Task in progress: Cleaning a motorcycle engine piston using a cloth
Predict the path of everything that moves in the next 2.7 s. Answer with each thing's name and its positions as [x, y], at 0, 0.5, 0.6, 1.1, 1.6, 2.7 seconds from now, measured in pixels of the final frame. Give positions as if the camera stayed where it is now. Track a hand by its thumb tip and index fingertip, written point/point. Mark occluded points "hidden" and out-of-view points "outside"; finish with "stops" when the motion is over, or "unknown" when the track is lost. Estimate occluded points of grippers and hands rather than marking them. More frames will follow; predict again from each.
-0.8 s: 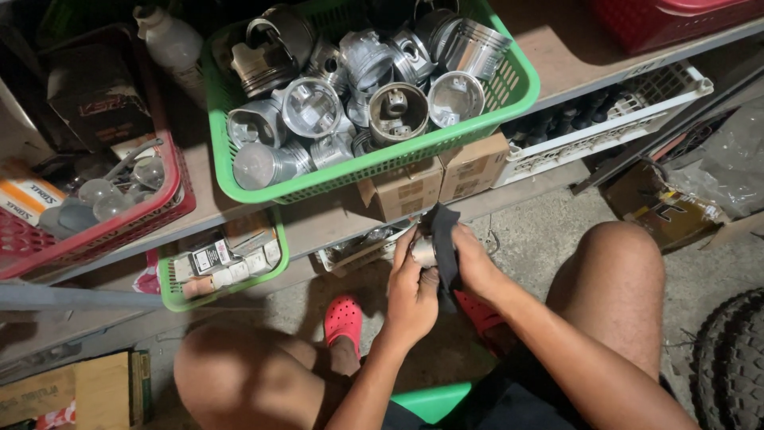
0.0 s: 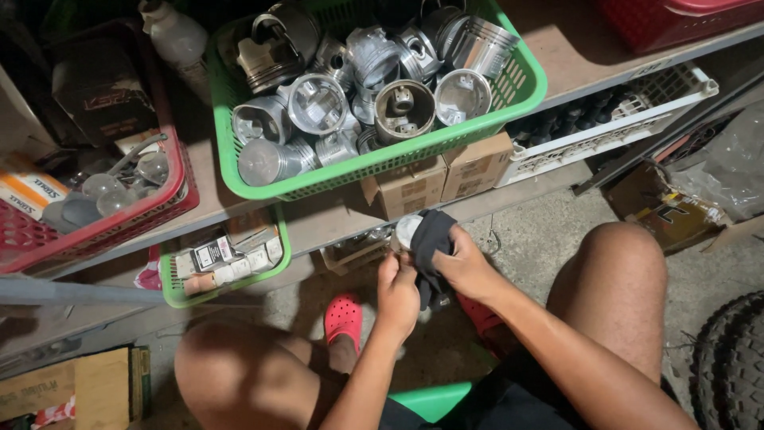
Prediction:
small silver piston: [409, 233] [415, 241] [415, 241] [425, 245] [424, 254] [413, 238]
dark grey cloth: [432, 248] [441, 250] [440, 250] [447, 255] [436, 242] [435, 239]
left hand: [406, 256]/[420, 246] [426, 256]/[434, 243] [427, 258]/[434, 241] [434, 260]/[430, 233] [430, 270]/[423, 228] [433, 259]/[411, 214]
right hand: [420, 256]/[421, 234] [442, 227]/[432, 213] [441, 225]/[428, 219] [433, 216]/[427, 219] [435, 230]/[425, 238] [433, 234]/[425, 216]

